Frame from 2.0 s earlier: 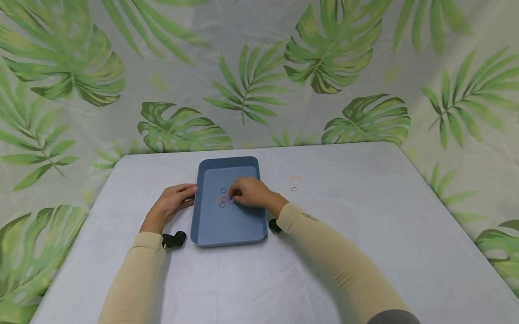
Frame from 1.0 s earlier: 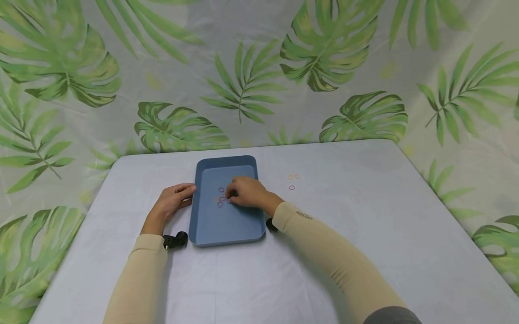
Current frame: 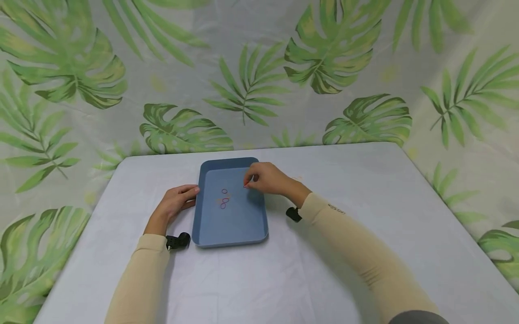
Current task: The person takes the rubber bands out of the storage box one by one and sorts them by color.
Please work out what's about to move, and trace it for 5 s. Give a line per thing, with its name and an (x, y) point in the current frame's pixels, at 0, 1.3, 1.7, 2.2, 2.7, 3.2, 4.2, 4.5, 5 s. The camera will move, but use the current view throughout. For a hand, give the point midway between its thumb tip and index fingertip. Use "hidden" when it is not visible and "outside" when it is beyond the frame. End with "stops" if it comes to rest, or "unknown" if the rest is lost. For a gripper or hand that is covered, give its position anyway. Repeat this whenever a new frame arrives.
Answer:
red rubber band: (246, 187) (306, 182) (305, 189) stops
right hand: (249, 186) (310, 180) (308, 186) (306, 188) (304, 188) (305, 189) (304, 187) (297, 180) (264, 173)

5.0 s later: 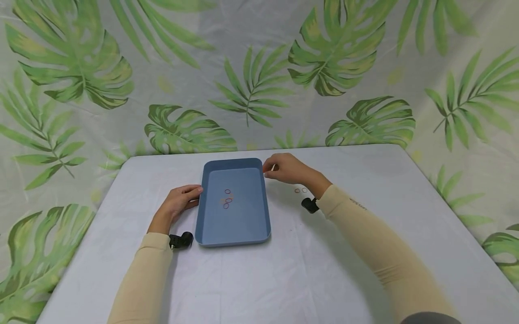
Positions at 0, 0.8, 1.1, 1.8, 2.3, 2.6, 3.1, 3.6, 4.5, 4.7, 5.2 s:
red rubber band: (228, 192) (228, 192) (228, 192) (228, 191) (228, 191) (229, 192) (229, 187) (231, 186) (288, 183) (300, 182) (316, 183)
right hand: (267, 174) (227, 177) (229, 182) (230, 189) (231, 190) (231, 189) (232, 185) (234, 183) (291, 180) (302, 178) (320, 179)

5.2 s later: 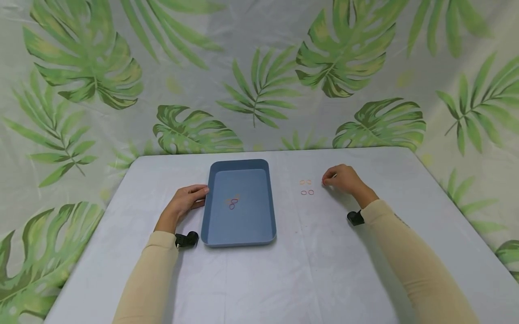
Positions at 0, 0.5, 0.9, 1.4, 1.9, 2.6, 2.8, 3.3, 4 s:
right hand: (326, 181) (324, 186) (322, 189) (323, 189) (316, 180) (255, 168) (242, 175) (235, 190) (240, 195)

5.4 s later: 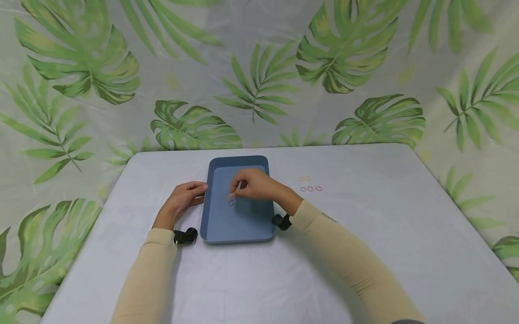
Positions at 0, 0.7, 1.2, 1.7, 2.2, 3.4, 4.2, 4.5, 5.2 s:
orange rubber band: (232, 195) (282, 180) (314, 174) (319, 176) (317, 178) stops
right hand: (236, 195) (285, 179) (316, 173) (322, 174) (320, 176) (317, 175) (318, 176) (318, 175) (287, 163)

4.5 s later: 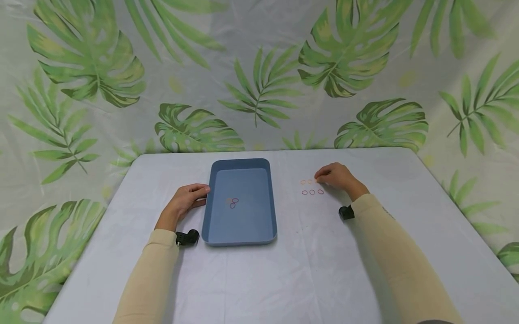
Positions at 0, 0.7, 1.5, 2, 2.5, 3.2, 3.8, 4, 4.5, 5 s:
red rubber band: (235, 201) (235, 201) (235, 201) (235, 201) (235, 201) (235, 200) (236, 201) (236, 200) (234, 193) (262, 190)
right hand: (319, 178) (289, 166) (235, 179) (238, 190) (240, 196) (240, 199) (241, 200) (241, 200) (238, 193) (265, 188)

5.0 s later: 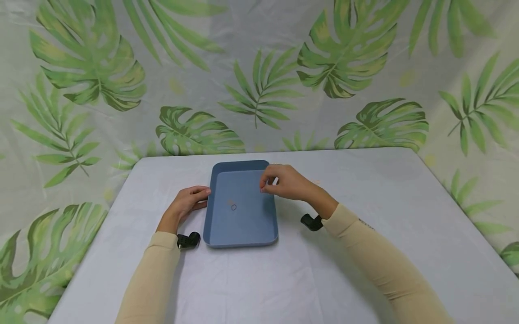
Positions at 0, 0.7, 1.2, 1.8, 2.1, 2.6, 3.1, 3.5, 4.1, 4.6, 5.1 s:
red rubber band: (262, 191) (303, 188) (326, 184) (329, 180) (328, 181) (327, 182) (326, 182) (325, 183) (329, 188) stops
right hand: (265, 189) (306, 186) (329, 182) (332, 177) (332, 178) (330, 180) (329, 180) (329, 180) (332, 186) stops

